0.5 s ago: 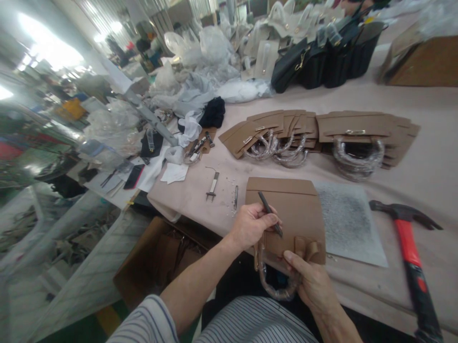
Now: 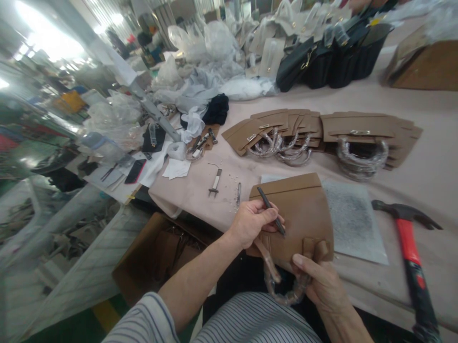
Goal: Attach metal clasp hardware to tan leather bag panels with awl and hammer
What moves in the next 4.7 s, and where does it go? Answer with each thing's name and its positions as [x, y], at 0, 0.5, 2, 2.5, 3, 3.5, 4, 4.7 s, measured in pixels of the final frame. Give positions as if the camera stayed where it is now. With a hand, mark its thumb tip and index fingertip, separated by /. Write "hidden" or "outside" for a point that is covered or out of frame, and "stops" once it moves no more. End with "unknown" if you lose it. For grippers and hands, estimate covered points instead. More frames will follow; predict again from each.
tan leather bag panel with wrapped handle: [295, 221] [285, 219] [282, 212] [287, 200] [281, 201] [284, 208] [282, 212] [287, 218]
flat dark steel punch: [270, 210] [273, 219] [259, 251] [267, 236] [245, 206] [252, 207] [263, 206] [269, 209]
left hand: [284, 210]/[276, 212] [290, 232]/[281, 227] [251, 241]/[257, 245] [252, 233]/[261, 234] [252, 209]/[252, 216] [267, 211]/[257, 206] [274, 209]/[269, 207] [285, 213]/[271, 206]
right hand: [292, 251]/[295, 231] [291, 252]/[295, 250] [298, 235]/[299, 235] [318, 241]/[295, 236] [296, 240]/[292, 239] [299, 255]/[284, 249] [280, 231]/[280, 233] [284, 240]/[282, 238]

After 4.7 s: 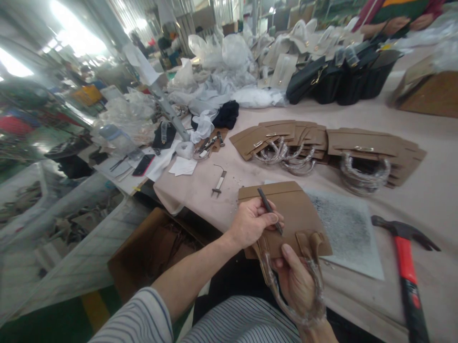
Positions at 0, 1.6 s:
tan leather bag panel with wrapped handle: [286, 221] [292, 212]
flat dark steel punch: [270, 211] [283, 202]
left hand: [285, 216]/[273, 209] [289, 212]/[287, 203]
right hand: [282, 242]/[280, 240] [282, 225]/[279, 223]

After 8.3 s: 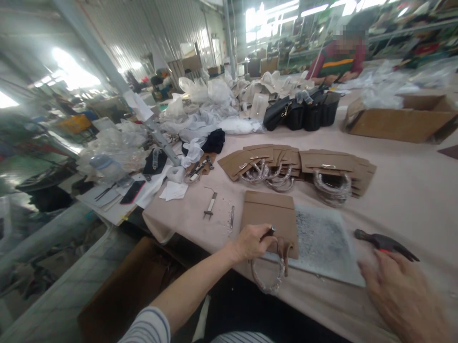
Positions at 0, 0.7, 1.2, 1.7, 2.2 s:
flat dark steel punch: [268, 233] [224, 200] [223, 205] [222, 211] [220, 216]
claw hammer with red and black handle: [384, 262] [387, 271] stops
thin steel hole punch: [232, 216] [232, 216] [236, 213] [240, 210] [260, 223]
left hand: [274, 239]/[274, 237] [229, 206]/[229, 208] [233, 212]/[229, 214] [245, 209]/[243, 206] [267, 221]/[262, 223]

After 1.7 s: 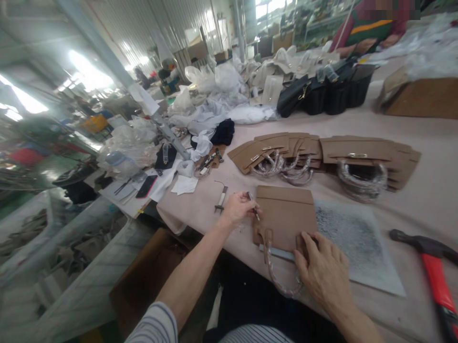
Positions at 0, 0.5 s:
thin steel hole punch: [253, 207] [276, 221]
left hand: [259, 206]/[255, 201] [284, 219]/[277, 221]

